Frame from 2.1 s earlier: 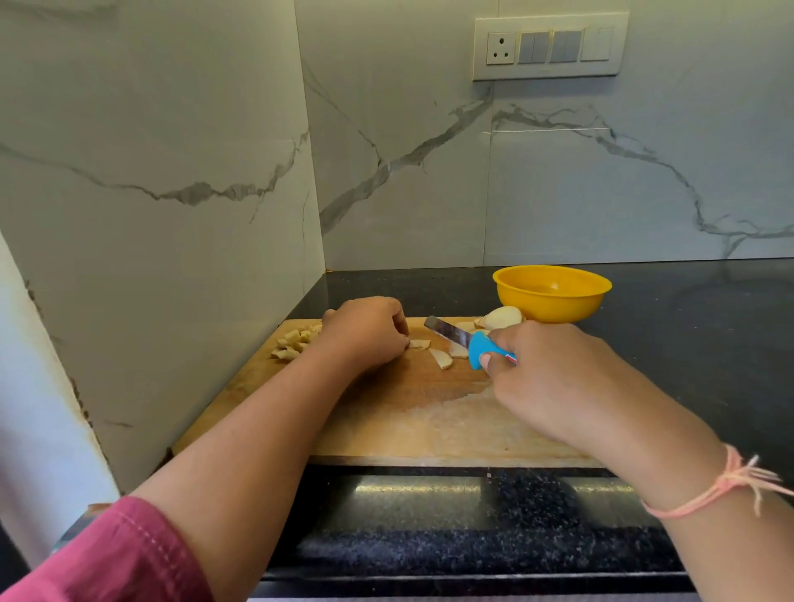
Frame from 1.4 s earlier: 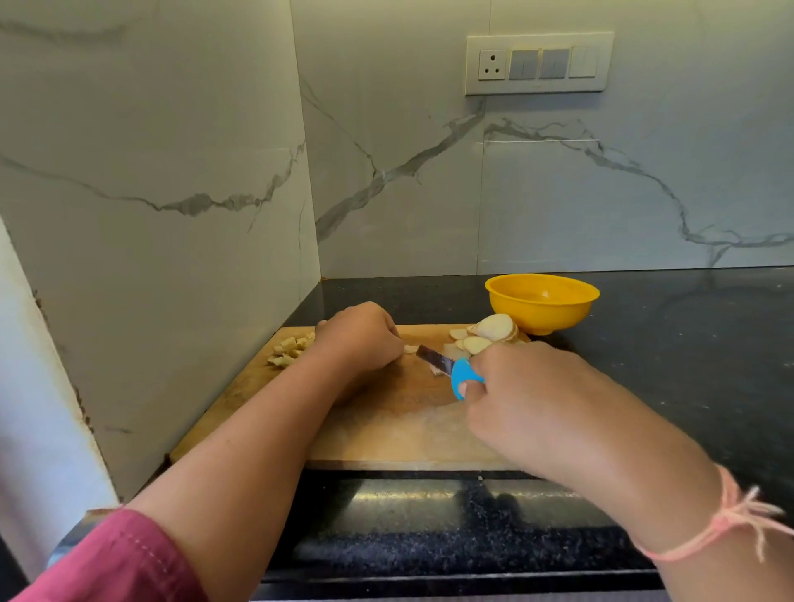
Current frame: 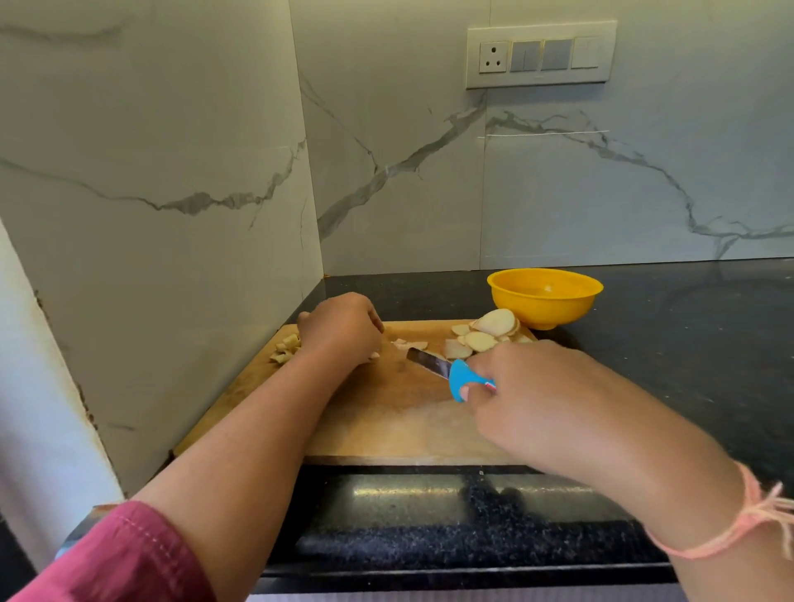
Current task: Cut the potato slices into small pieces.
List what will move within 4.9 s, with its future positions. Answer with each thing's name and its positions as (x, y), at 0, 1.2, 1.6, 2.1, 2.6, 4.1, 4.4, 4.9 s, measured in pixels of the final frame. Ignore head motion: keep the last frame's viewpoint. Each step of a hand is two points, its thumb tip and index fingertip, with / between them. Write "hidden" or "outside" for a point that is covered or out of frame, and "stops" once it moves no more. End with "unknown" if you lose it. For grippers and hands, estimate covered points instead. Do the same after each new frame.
knife with blue handle: (459, 375) (452, 357) (490, 352) (493, 349) (495, 348) (455, 361) (450, 364) (470, 360)
potato slice wedge: (435, 361) (435, 361) (435, 361) (435, 361) (438, 361) (422, 347) stops
left hand: (373, 331)/(379, 327) (418, 334)/(415, 337) (393, 332)/(412, 323) (384, 336)/(384, 334) (425, 342)/(441, 343) (414, 339)/(404, 338) (413, 339)/(407, 341) (407, 348)/(409, 350)
right hand: (451, 373)/(447, 356) (445, 364)/(464, 374) (487, 351)/(483, 346) (500, 343)/(493, 333) (503, 342)/(496, 330) (455, 361)/(459, 344) (445, 366)/(446, 346) (465, 359)/(465, 348)

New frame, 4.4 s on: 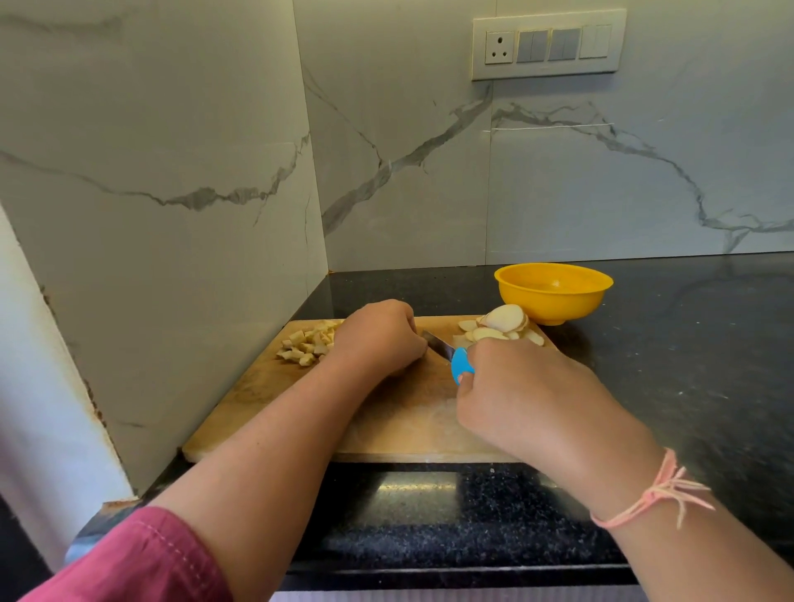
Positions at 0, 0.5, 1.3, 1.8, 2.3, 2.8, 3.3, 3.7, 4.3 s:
knife with blue handle: (459, 360) (479, 356) (489, 365) (465, 365) (485, 363) (451, 358) (489, 348) (493, 346) (510, 334)
left hand: (420, 335)/(415, 337) (414, 344)/(416, 346) (418, 333)/(425, 333) (412, 340)/(410, 310) (381, 317)/(389, 303) (376, 309)/(388, 298) (386, 332)/(390, 312) (404, 331)/(400, 328) (470, 347)/(473, 321)
right hand: (454, 362)/(455, 342) (475, 356)/(474, 344) (485, 369)/(481, 350) (459, 369)/(457, 354) (484, 364)/(487, 366) (442, 364)/(446, 356) (490, 344)/(489, 329) (495, 343)/(490, 330) (518, 335)/(505, 343)

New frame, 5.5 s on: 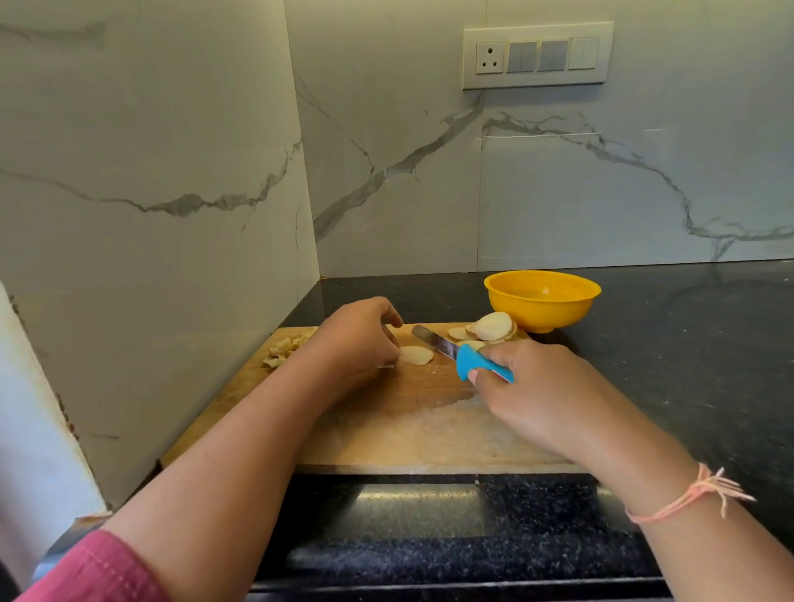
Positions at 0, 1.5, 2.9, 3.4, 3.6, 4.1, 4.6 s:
knife with blue handle: (466, 357) (490, 388) (470, 353) (436, 362) (439, 368) (447, 363) (419, 366)
round potato slice: (414, 355) (416, 355) (409, 350) (404, 353) (403, 352) (401, 351) (390, 359)
left hand: (395, 353)/(402, 323) (407, 350)/(416, 324) (410, 346)/(409, 341) (406, 342)/(400, 335) (403, 338)/(397, 335) (391, 343)/(391, 325) (389, 340)/(384, 317)
right hand: (468, 357)/(463, 333) (479, 392)/(482, 377) (468, 348)/(471, 348) (436, 364)/(440, 360) (433, 371)/(437, 364) (443, 363)/(448, 347) (407, 372)/(422, 374)

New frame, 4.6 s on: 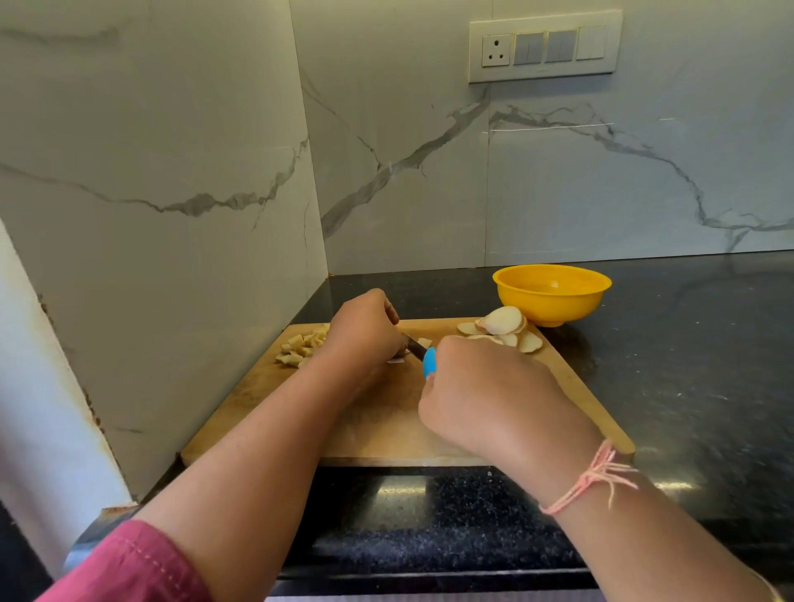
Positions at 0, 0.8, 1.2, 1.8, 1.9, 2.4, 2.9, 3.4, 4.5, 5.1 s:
knife with blue handle: (431, 360) (441, 366) (439, 366) (479, 337) (477, 341) (476, 347) (480, 346) (499, 335) (493, 337) (471, 350)
small oval potato slice: (455, 341) (455, 341) (455, 341) (455, 341) (455, 341) (455, 341) (455, 341) (459, 343) (437, 359) (418, 351)
left hand: (399, 335)/(394, 313) (391, 338)/(384, 307) (390, 338)/(382, 302) (417, 337)/(420, 326) (414, 339)/(419, 330) (381, 325)/(380, 321) (385, 336)/(386, 332) (461, 334)/(456, 316) (428, 358)/(449, 342) (423, 342)/(417, 322)
right hand: (418, 366)/(433, 368) (438, 372)/(443, 365) (431, 374)/(442, 378) (481, 333)/(478, 318) (480, 336)/(477, 322) (483, 340)/(481, 325) (487, 340)/(482, 328) (506, 332)/(495, 340) (503, 337)/(489, 335) (472, 346)/(467, 317)

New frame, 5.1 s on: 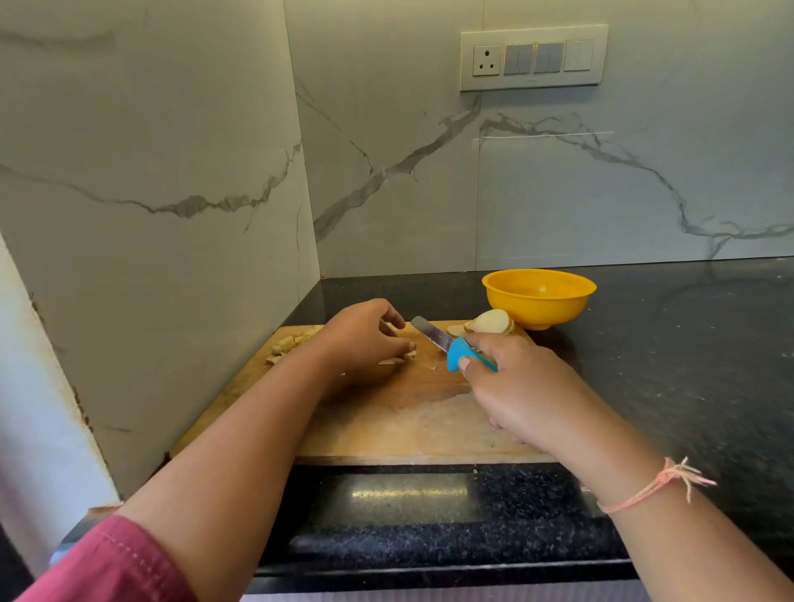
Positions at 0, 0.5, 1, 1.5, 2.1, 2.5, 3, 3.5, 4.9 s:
knife with blue handle: (459, 351) (444, 362) (456, 371) (482, 372) (442, 358) (466, 374) (433, 364) (460, 381) (480, 345)
left hand: (413, 344)/(407, 325) (403, 353)/(402, 324) (402, 353)/(402, 322) (414, 348)/(414, 332) (410, 339)/(409, 338) (406, 340)/(409, 340) (398, 347)/(391, 312) (392, 345)/(389, 312) (417, 341)/(423, 331)
right hand: (460, 347)/(456, 319) (443, 361)/(441, 339) (448, 382)/(450, 374) (479, 363)/(474, 347) (439, 362)/(440, 358) (458, 378)/(453, 363) (427, 369)/(435, 374) (452, 394)/(456, 386) (479, 342)/(476, 332)

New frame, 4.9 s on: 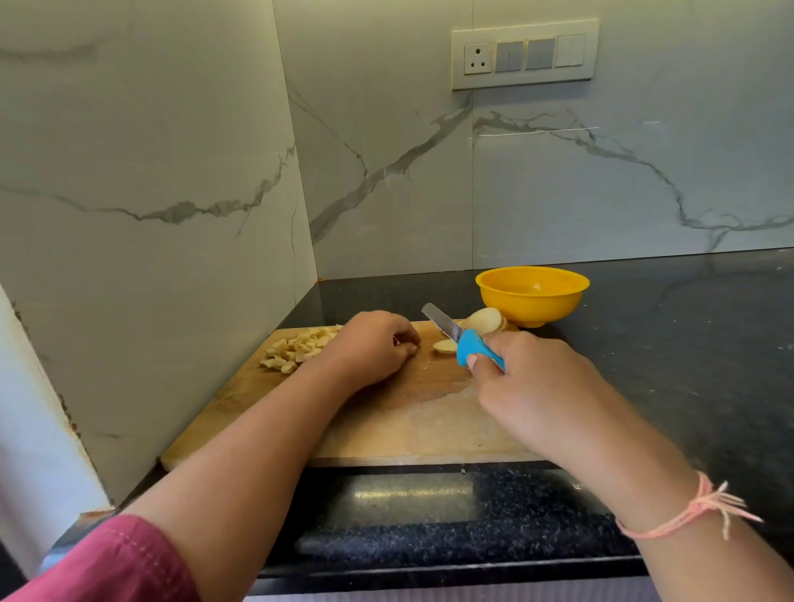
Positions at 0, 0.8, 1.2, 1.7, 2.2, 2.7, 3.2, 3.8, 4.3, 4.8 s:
knife with blue handle: (469, 344) (469, 344) (471, 342) (509, 317) (500, 324) (487, 332) (451, 347) (440, 356) (430, 361) (450, 363)
oval potato slice: (447, 346) (447, 346) (447, 346) (447, 346) (459, 343) (404, 338) (399, 346) stops
left hand: (410, 340)/(416, 331) (413, 339)/(421, 338) (377, 332)/(392, 325) (374, 327)/(384, 327) (458, 352)/(463, 324) (413, 344)/(408, 326) (419, 352)/(402, 324) (405, 351)/(404, 338) stops
right hand: (467, 341)/(466, 331) (471, 341)/(469, 327) (476, 341)/(467, 331) (519, 319)/(504, 328) (516, 324)/(497, 312) (500, 332)/(483, 334) (447, 343)/(450, 338) (436, 358)/(439, 348) (423, 368)/(430, 368) (440, 376)/(445, 361)

